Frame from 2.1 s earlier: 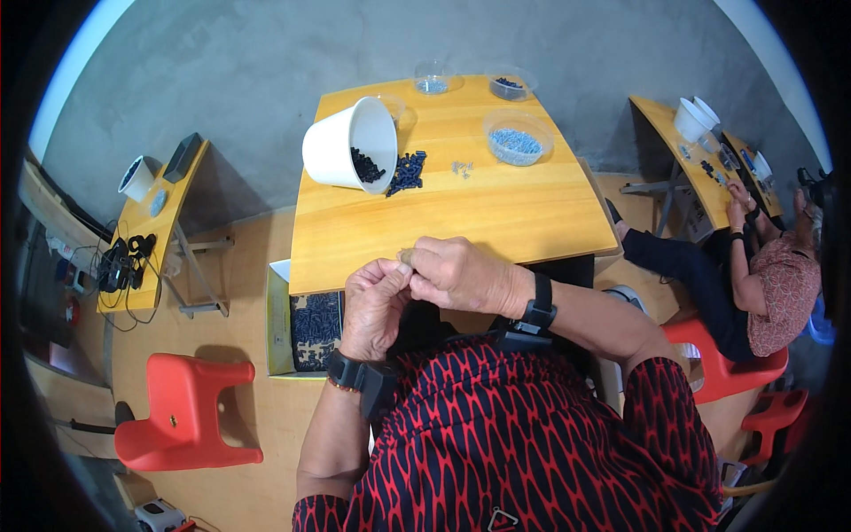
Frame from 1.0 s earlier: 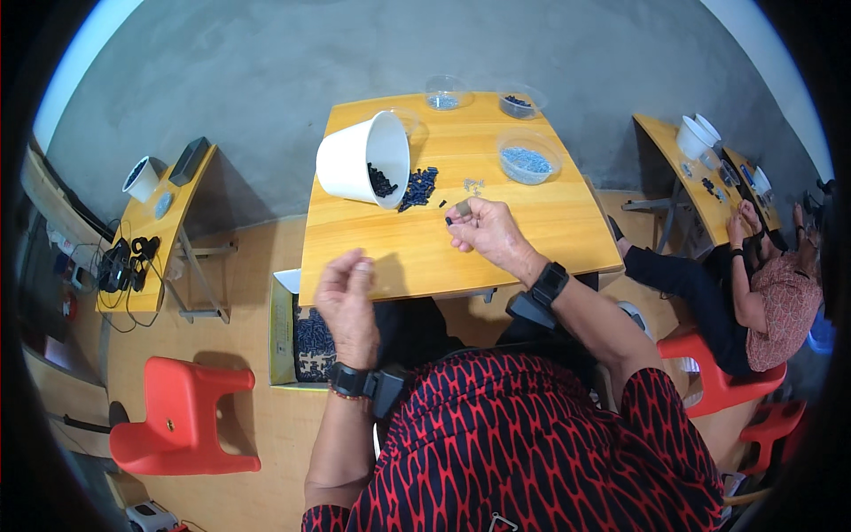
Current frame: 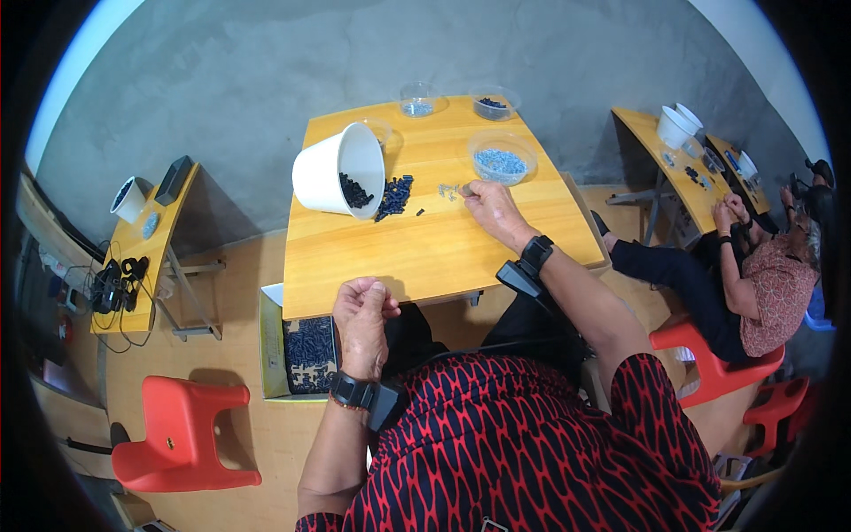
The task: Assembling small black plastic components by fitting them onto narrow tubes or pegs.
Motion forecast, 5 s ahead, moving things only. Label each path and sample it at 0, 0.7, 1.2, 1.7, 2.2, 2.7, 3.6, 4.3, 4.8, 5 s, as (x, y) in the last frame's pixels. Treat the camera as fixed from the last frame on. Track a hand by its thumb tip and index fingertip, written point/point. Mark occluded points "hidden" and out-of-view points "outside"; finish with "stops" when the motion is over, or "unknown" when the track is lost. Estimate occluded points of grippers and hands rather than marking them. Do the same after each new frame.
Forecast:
small black plastic cap: (401, 290) (391, 285) (391, 280) (396, 283) (402, 284) (390, 282) (404, 284) (402, 284) (388, 280) (382, 278)
left hand: (378, 282)/(374, 281) (392, 288)/(390, 281) (391, 287)/(390, 279) (397, 287)/(396, 277) (400, 289)/(398, 278) (380, 283)/(381, 278) (398, 289)/(395, 288) (397, 289)/(393, 285) unknown
right hand: (473, 197)/(468, 193) (483, 219)/(484, 219) (483, 216)/(481, 211) (457, 226)/(460, 227) (419, 270)/(416, 269) (408, 275)/(406, 274) (410, 276)/(407, 274) (416, 276)/(412, 272) (415, 205)/(417, 203) (417, 205)/(420, 204)

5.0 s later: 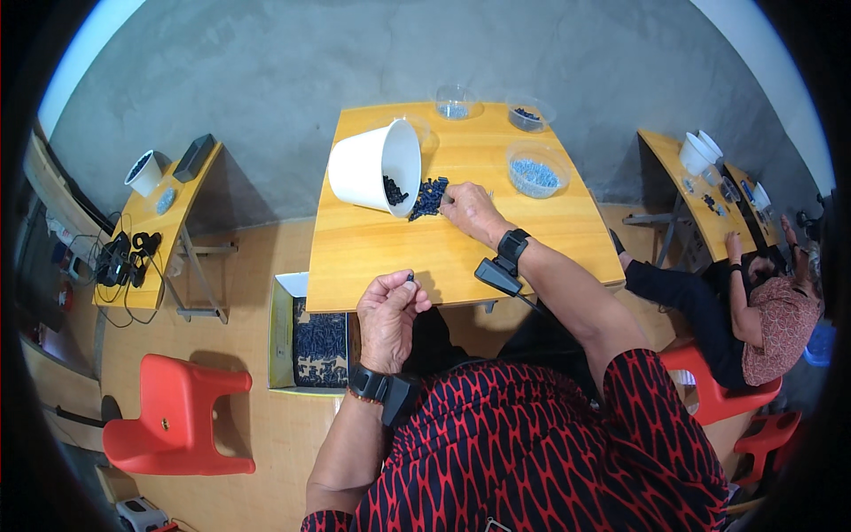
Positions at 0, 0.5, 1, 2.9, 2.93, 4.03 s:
small black plastic cap: (410, 277) (423, 280) (436, 286) (436, 294) (437, 294) hidden
narrow dark plastic tube: hidden (445, 260) (438, 278) (440, 292) (441, 293) hidden
left hand: (408, 283)/(407, 274) (417, 285)/(420, 279) (431, 291)/(436, 289) (427, 295)/(433, 298) (426, 295)/(431, 298) (273, 302)/(275, 306)
right hand: (446, 206)/(449, 206) (450, 253)/(450, 252) (448, 277)/(444, 270) (440, 308)/(449, 297) (439, 307)/(448, 297) (441, 219)/(435, 213)

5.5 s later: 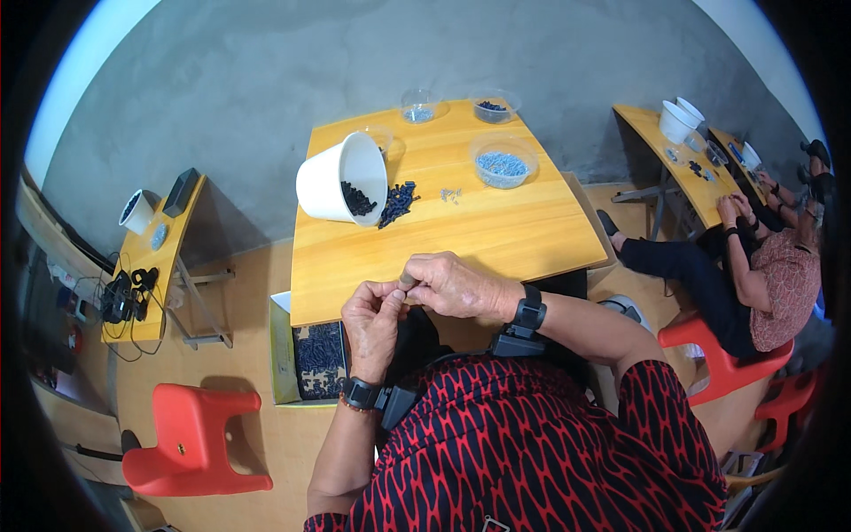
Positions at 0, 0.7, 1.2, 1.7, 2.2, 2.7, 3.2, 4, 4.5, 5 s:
small black plastic cap: hidden (394, 286) (407, 290) (410, 292) (413, 296) (410, 294) (385, 285) (376, 283) (387, 284) (404, 288)
narrow dark plastic tube: hidden hidden hidden hidden hidden hidden hidden (428, 228) (413, 237) (404, 278)
left hand: (400, 292)/(399, 291) (397, 293)/(393, 284) (409, 296)/(405, 289) (409, 297)/(408, 291) (411, 298)/(408, 298) (408, 296)/(406, 293) (385, 289)/(380, 283) (376, 287)/(374, 283) (386, 289)/(385, 284) (404, 292)/(406, 288)
right hand: (414, 292)/(413, 284) (462, 201)/(469, 199) (418, 288)/(419, 287) (420, 293)/(416, 286) (423, 297)/(407, 291) (418, 298)/(420, 294) (435, 213)/(429, 209) (439, 226)/(437, 224) (417, 243)/(413, 237) (408, 272)/(403, 269)

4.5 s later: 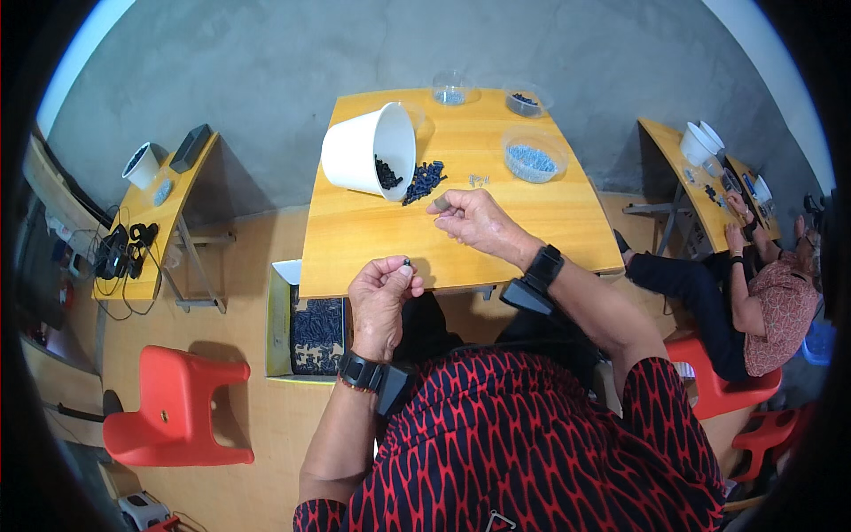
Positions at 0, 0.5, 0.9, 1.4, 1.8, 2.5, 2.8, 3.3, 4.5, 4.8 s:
small black plastic cap: (407, 262) (426, 268) (429, 270) (428, 272) (429, 276) (435, 275) (427, 271) (430, 273) (280, 282) (254, 283)
narrow dark plastic tube: (437, 217) (428, 257) (431, 262) (428, 265) (430, 271) (437, 273) (429, 266) (431, 268) (280, 279) (254, 280)
left hand: (406, 266)/(404, 262) (425, 272)/(427, 268) (427, 273)/(429, 269) (428, 276)/(427, 271) (430, 278)/(428, 275) (434, 278)/(435, 273) (424, 276)/(425, 274) (426, 277)/(428, 276) (395, 265)/(398, 268) (265, 279)/(264, 281)
right hand: (441, 223)/(437, 217) (433, 252)/(427, 248) (437, 258)/(429, 254) (434, 262)/(431, 261) (436, 269)/(431, 266) (444, 275)/(442, 272) (445, 272)/(439, 263) (442, 277)/(442, 264) (420, 280)/(416, 262) (448, 205)/(444, 194)

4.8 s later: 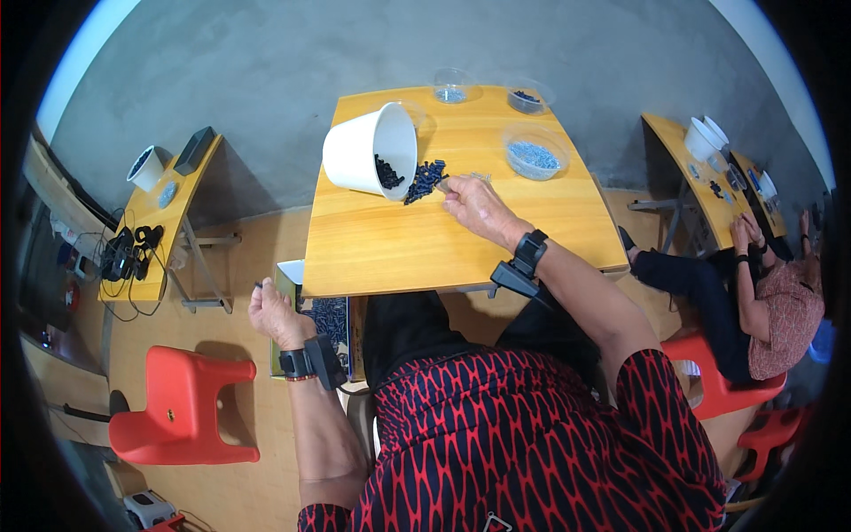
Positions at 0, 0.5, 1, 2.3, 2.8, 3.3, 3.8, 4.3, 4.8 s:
small black plastic cap: hidden hidden hidden (426, 267) (417, 262) (409, 259) (430, 266) stops
left hand: (268, 280)/(267, 283) (289, 288)/(283, 294) (297, 272)/(281, 270) (427, 270)/(425, 261) (408, 262)/(408, 260) (412, 265)/(409, 260) (431, 273)/(428, 267) stops
right hand: (448, 204)/(445, 194) (444, 193)/(441, 191) (456, 190)/(451, 185) (438, 263)/(438, 257) (494, 183)/(490, 179) (481, 195)/(482, 191) (436, 256)/(434, 257) (435, 260)/(436, 263) (438, 272)/(443, 270)

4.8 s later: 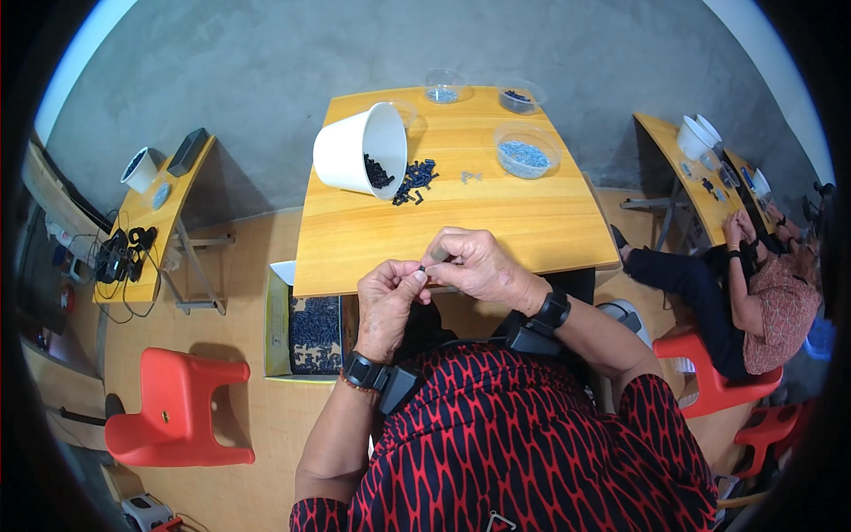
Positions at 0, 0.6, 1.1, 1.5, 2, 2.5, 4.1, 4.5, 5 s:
small black plastic cap: (422, 269) (379, 255) (379, 254) (381, 255) (384, 255) (418, 264) (422, 273) stops
narrow dark plastic tube: hidden hidden hidden hidden hidden (431, 252) (425, 268) stops
left hand: (422, 272)/(423, 270) (382, 261)/(380, 259) (382, 258)/(380, 257) unknown
right hand: (430, 270)/(435, 269) (439, 197)/(434, 188) (414, 194)/(411, 183) (430, 197)/(427, 196) (433, 210)/(438, 207) (438, 249)/(432, 245) (428, 261)/(429, 264) (436, 269)/(427, 259) (423, 283)/(433, 272)

